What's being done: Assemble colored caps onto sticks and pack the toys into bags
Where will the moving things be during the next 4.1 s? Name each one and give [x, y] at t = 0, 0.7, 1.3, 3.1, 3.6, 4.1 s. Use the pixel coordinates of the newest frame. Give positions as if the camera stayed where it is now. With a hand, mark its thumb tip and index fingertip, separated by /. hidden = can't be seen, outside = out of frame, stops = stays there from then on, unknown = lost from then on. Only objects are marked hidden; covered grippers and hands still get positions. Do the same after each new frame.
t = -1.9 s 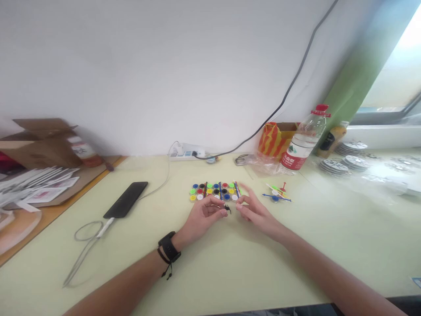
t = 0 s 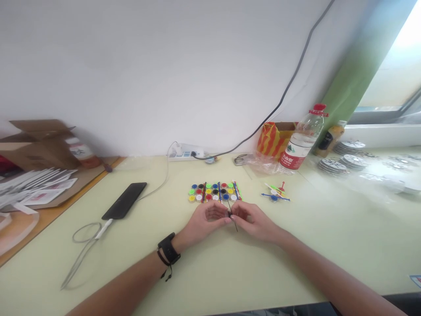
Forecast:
black stick with black cap: [231, 214] [266, 193] [271, 192] [270, 197] stops
clear plastic bag: [264, 167] [264, 167] [264, 167] [260, 166] [247, 169] [225, 206]
left hand: [231, 221]/[228, 213] [229, 217]/[228, 218] [229, 218]/[228, 221] [229, 229]/[232, 231] [219, 206]/[213, 188] [217, 198]/[216, 203]
right hand: [232, 217]/[236, 221] [263, 195]/[266, 193] [266, 193]/[263, 187] [258, 172]/[258, 171] [254, 162]/[254, 160] [240, 192]/[244, 198]

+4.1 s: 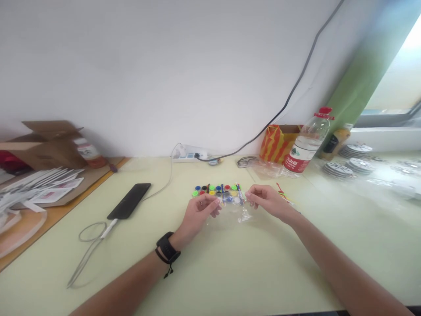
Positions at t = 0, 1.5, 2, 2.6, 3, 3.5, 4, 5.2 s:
clear plastic bag: [230, 209] [239, 260] [243, 235] [226, 217] [234, 200] [239, 197] [229, 197] [232, 170]
left hand: [221, 201]/[219, 205] [233, 247]/[239, 230] [227, 211]/[225, 215] [212, 194]/[209, 204] [220, 201]/[218, 205] [223, 210]/[222, 203] [214, 193]/[217, 199] [217, 147]/[232, 156]
right hand: [245, 194]/[248, 201] [251, 240]/[255, 232] [231, 219]/[227, 207] [239, 208]/[243, 213] [249, 187]/[248, 192] [255, 180]/[251, 183] [250, 188]/[251, 179] [250, 151]/[223, 165]

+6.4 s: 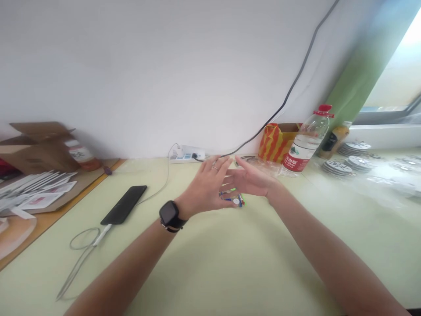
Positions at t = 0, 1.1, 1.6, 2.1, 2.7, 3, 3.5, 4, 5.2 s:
clear plastic bag: [228, 183] [223, 190] [220, 193] [219, 194] stops
red stick with red cap: hidden [281, 189] [290, 185] [265, 159] [232, 184] hidden hidden hidden hidden
green stick with green cap: [271, 193] [271, 193] [271, 193] [271, 193] [271, 193] [271, 193] [271, 192] [271, 185] [233, 187]
left hand: [238, 206]/[236, 161] [225, 200]/[226, 176] [224, 198]/[229, 179] [223, 193]/[231, 180] [228, 196]/[240, 185] [228, 196]/[240, 189] [227, 197]/[238, 189] [227, 197]/[239, 190] [226, 189]/[239, 189]
right hand: [235, 156]/[216, 177] [275, 189]/[276, 186] [291, 182]/[284, 180] [275, 154]/[272, 152] [237, 177]/[234, 176] [245, 176]/[244, 177] [266, 193]/[264, 190] [270, 178]/[271, 178] [248, 182]/[242, 182]

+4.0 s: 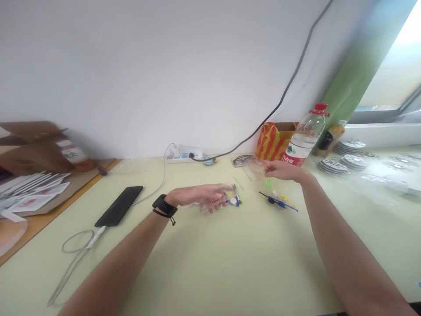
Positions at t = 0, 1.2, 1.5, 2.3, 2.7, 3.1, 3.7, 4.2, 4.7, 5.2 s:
clear plastic bag: [214, 197] [214, 196] [214, 197] [217, 196] [217, 195] [217, 195] [217, 194] [216, 192] [219, 188] [227, 194]
green stick with green cap: [268, 183] [230, 187] [228, 190] [229, 191] [229, 190] [229, 190] [227, 187] [225, 187] [218, 185] hidden
left hand: [223, 197]/[236, 190] [222, 189]/[236, 188] [222, 190]/[236, 183] [225, 197]/[235, 187] [225, 197]/[236, 187] [226, 197]/[236, 186] [226, 195]/[235, 186] [224, 189]/[233, 182] [224, 178]/[226, 192] [226, 189]/[225, 193]
right hand: [267, 177]/[268, 177] [245, 181]/[239, 181] [237, 182]/[234, 185] [240, 193]/[243, 192] [239, 193]/[242, 190] [238, 194]/[240, 192] [228, 183]/[232, 180] [229, 179]/[224, 174] [254, 166]/[248, 165] [272, 194]/[273, 191]

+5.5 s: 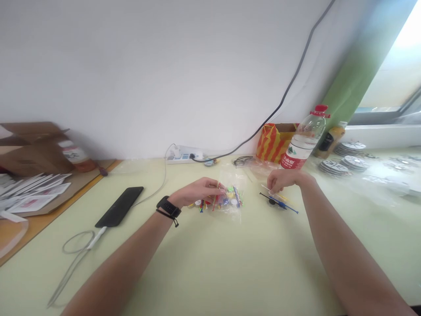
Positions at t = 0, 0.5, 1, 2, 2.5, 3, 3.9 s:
clear plastic bag: [227, 198] [226, 196] [225, 195] [226, 198] [227, 200] [224, 191] [222, 189]
yellow and white capped sticks: [279, 196] [281, 190] [270, 150] [235, 183] [233, 190] [230, 193] [226, 193]
left hand: [227, 191]/[225, 198] [228, 196]/[221, 197] [228, 200]/[225, 196] [231, 200]/[233, 192] [230, 198]/[225, 198] [230, 188]/[223, 188] [231, 177]/[228, 170]
right hand: [274, 197]/[272, 193] [275, 188]/[276, 186] [274, 143]/[278, 144] [231, 173]/[238, 172] [239, 170]/[241, 172] [237, 160]/[237, 160] [226, 169]/[230, 169]

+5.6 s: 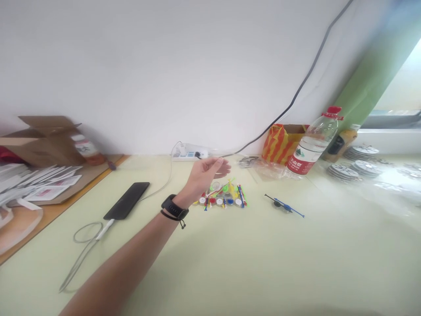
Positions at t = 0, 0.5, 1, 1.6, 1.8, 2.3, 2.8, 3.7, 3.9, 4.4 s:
black stick with black cap: [277, 204] [277, 204] [277, 204] [281, 203] [281, 192] [245, 141] [238, 149] [231, 161] [232, 161] [231, 157]
blue stick with blue cap: [287, 208] [287, 208] [287, 208] [291, 211] [285, 198] [237, 149] [231, 155] [227, 168] [223, 175] [225, 176]
left hand: [226, 159]/[229, 164] [225, 158]/[229, 164] [225, 158]/[229, 164] [228, 164]/[229, 167] [231, 166]/[228, 168] [227, 160]/[226, 169] [222, 159]/[227, 164] [221, 160]/[227, 160] [220, 158]/[226, 159] [218, 157]/[225, 156]

